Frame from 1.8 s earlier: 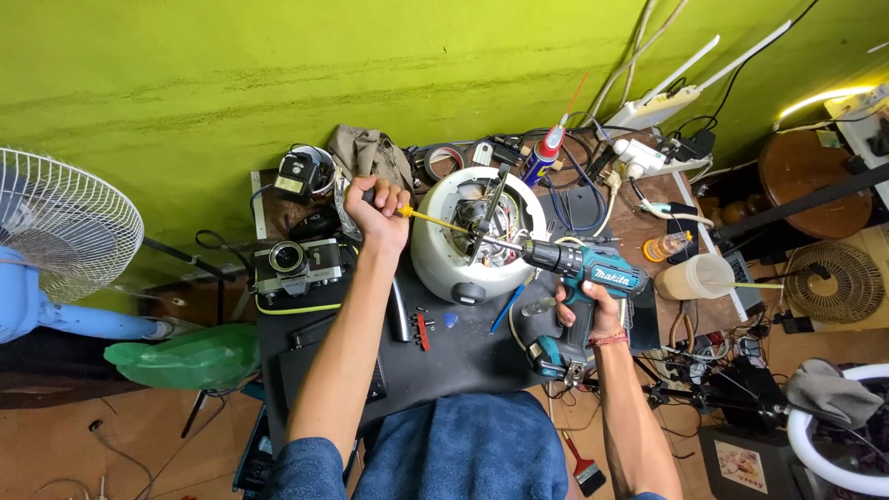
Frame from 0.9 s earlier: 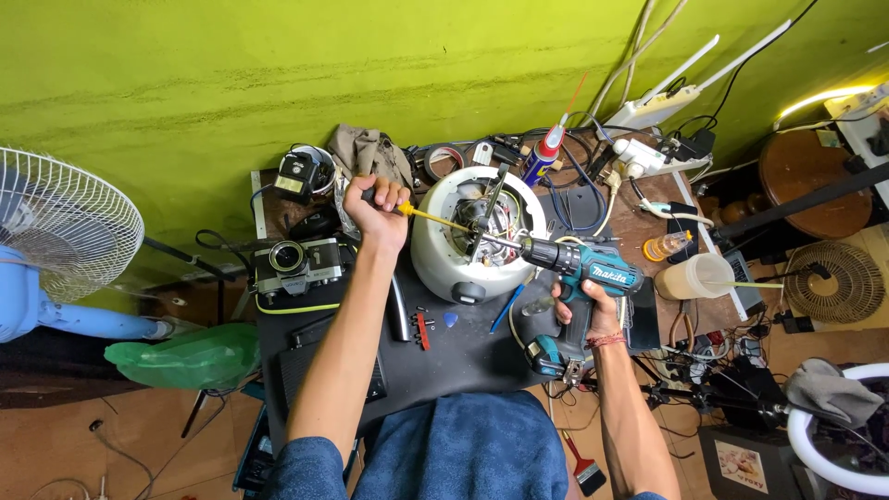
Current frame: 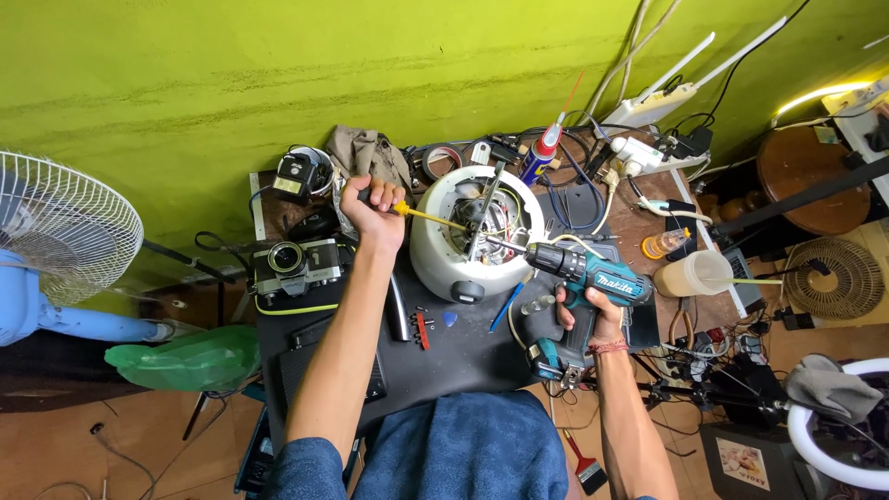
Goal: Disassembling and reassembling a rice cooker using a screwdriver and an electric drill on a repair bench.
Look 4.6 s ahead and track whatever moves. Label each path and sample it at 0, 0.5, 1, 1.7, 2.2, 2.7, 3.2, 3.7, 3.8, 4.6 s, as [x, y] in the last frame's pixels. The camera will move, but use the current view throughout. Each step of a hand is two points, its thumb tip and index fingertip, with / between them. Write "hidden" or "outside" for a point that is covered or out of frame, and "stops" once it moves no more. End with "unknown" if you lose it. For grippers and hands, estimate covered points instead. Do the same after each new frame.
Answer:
left hand: [371, 177]/[363, 198] [374, 178]/[367, 199] [379, 170]/[372, 193] [353, 173]/[361, 179] [360, 174]/[365, 178] [365, 171]/[369, 174] [374, 174]/[376, 179] [360, 175]/[363, 180] stops

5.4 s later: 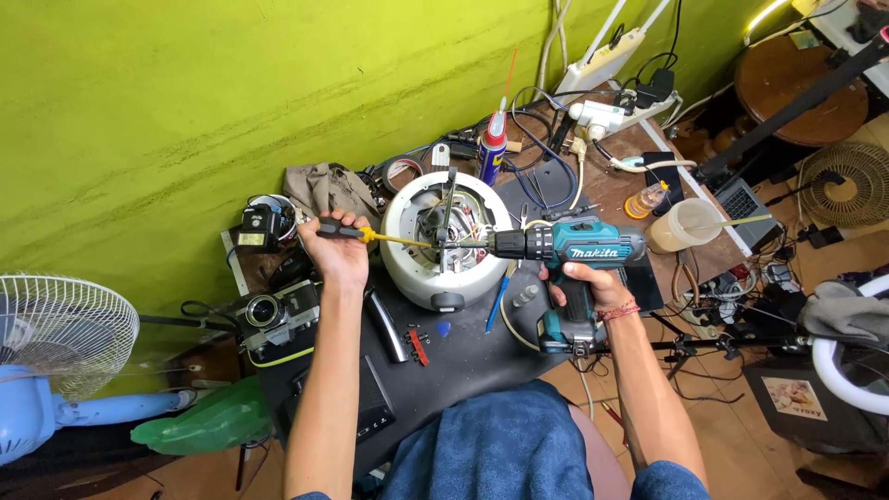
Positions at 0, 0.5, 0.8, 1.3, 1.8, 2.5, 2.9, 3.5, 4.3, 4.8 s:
left hand: [318, 214]/[324, 216] [323, 217]/[330, 222] [335, 215]/[339, 218] [334, 214]/[337, 216] [330, 215]/[334, 218] [349, 231]/[340, 210] [361, 236]/[362, 242] [373, 248]/[374, 232] stops
right hand: [564, 267]/[546, 255] [579, 270]/[549, 264] [582, 274]/[553, 267] [582, 274]/[551, 270] [577, 272]/[548, 269] [581, 260]/[548, 272] [573, 258]/[542, 269] [577, 257]/[548, 261] [567, 251]/[543, 269] [568, 255]/[547, 274]

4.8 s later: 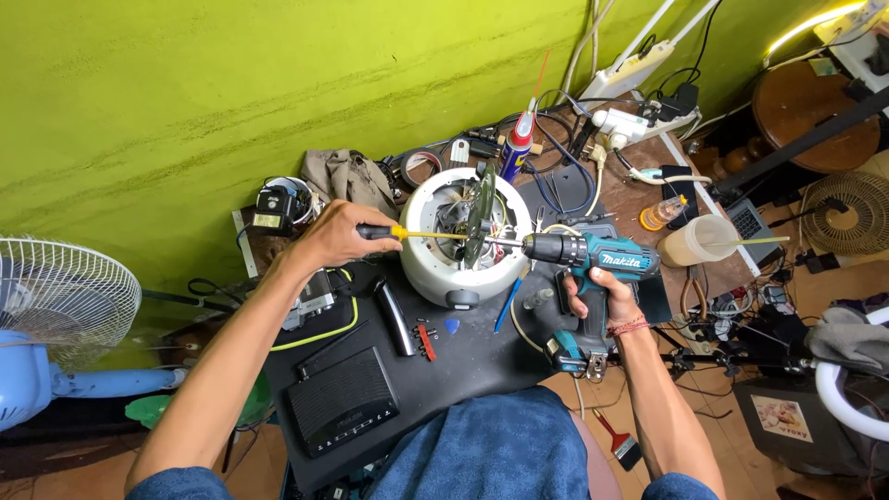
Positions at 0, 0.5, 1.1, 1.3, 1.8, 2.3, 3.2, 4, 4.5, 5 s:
left hand: [395, 245]/[399, 230] [398, 244]/[397, 231] [410, 231]/[394, 232] [411, 234]/[398, 232] [409, 234]/[395, 236] [415, 243]/[401, 250] [421, 240]/[385, 253] [420, 236]/[378, 240] [417, 239]/[378, 242] [418, 236]/[374, 231]
right hand: [593, 266]/[569, 282] [590, 268]/[563, 284] [586, 268]/[558, 269] [586, 272]/[560, 287] [586, 268]/[565, 287] [588, 280]/[562, 276] [587, 272]/[562, 282] [582, 270]/[558, 266] [581, 262]/[557, 281] [570, 276]/[551, 269]

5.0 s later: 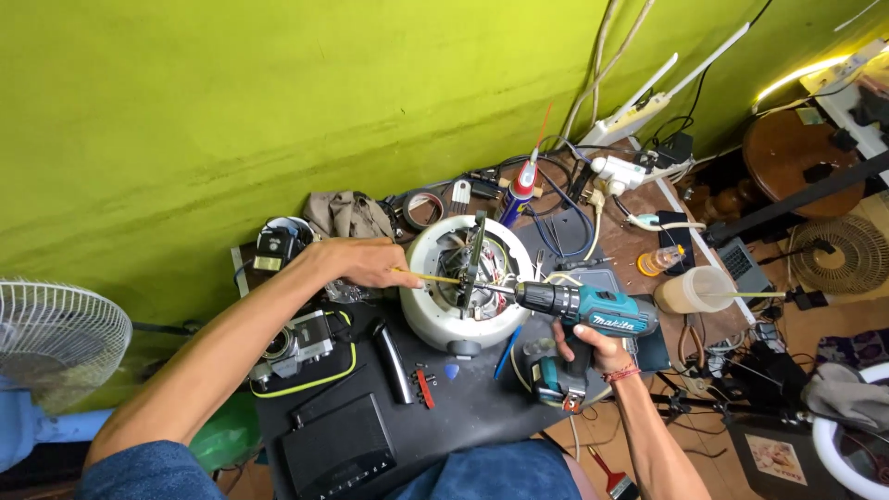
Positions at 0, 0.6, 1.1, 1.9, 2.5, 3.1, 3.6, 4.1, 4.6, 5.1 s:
teal Makita cordless drill: [586, 314] [592, 310] [594, 316] [592, 317] [571, 322] [580, 334] [579, 339] [580, 336] [578, 341] [576, 346]
yellow and black screwdriver: [407, 274] [414, 271] [413, 277] [430, 282] [359, 261] [375, 275] [382, 278] [383, 280] [387, 287] hidden
left hand: [423, 289]/[380, 285] [430, 284]/[387, 285] [428, 283]/[387, 291] [433, 288]/[390, 291] [446, 293]/[442, 293] [453, 301]/[442, 302] [446, 303]/[452, 308] [441, 308]/[449, 312] [456, 304]/[453, 306] [454, 310]/[439, 306]
right hand: [573, 329]/[554, 320] [581, 323]/[559, 334] [581, 330]/[560, 323] [580, 330]/[555, 332] [560, 338]/[540, 324] [545, 352]/[542, 335] [565, 351]/[548, 343] [566, 350]/[553, 355] [567, 356]/[547, 341] [560, 361]/[546, 344]

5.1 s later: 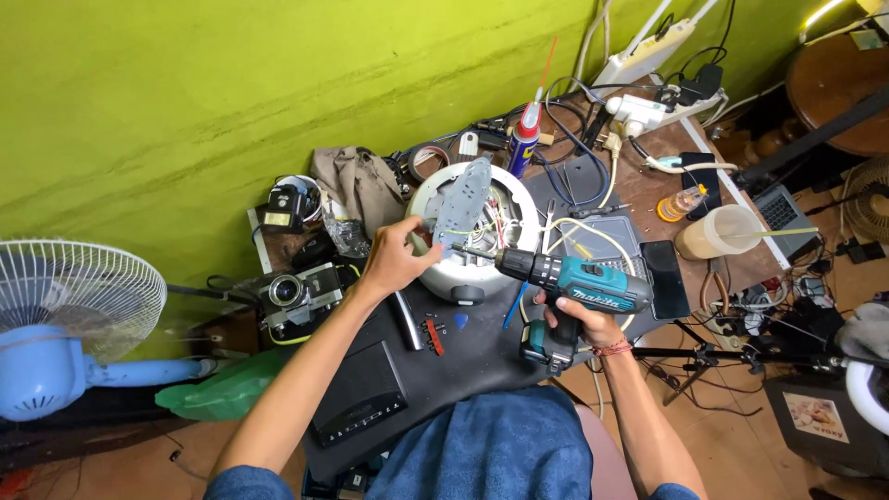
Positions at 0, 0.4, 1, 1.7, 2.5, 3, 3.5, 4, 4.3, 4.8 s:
left hand: [444, 249]/[430, 246] [454, 252]/[442, 250] [458, 257]/[451, 250] [462, 262]/[456, 248] [440, 243]/[443, 237] [444, 244]/[446, 244] [450, 243]/[450, 243] [445, 241]/[446, 232] [443, 254]/[436, 247] [437, 257]/[431, 243]
right hand: [557, 299]/[544, 284] [562, 303]/[549, 289] [561, 288]/[540, 289] [581, 291]/[557, 289] [554, 296]/[542, 284] [543, 291]/[543, 305] [549, 289]/[541, 292] [549, 290]/[532, 288] [543, 295]/[531, 286] [545, 300]/[536, 284]

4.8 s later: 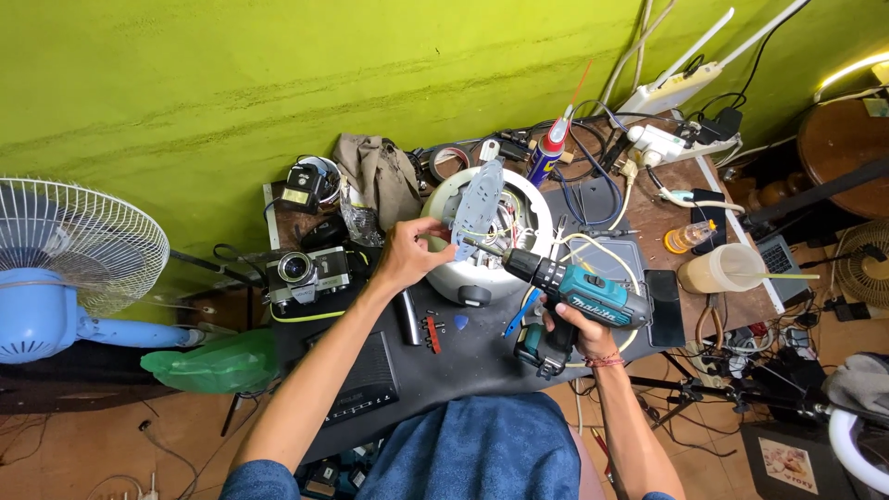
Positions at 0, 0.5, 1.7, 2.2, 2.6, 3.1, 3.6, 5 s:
teal Makita cordless drill: [575, 290] [570, 289] [562, 286] [561, 290] [567, 289] [566, 290] [563, 287] [567, 310]
right hand: [555, 308]/[547, 292] [541, 300]/[540, 298] [533, 297]/[535, 321] [526, 302]/[535, 314] [530, 301]/[539, 316] [535, 306]/[537, 305] [534, 305]/[531, 300] [532, 319]/[532, 309]

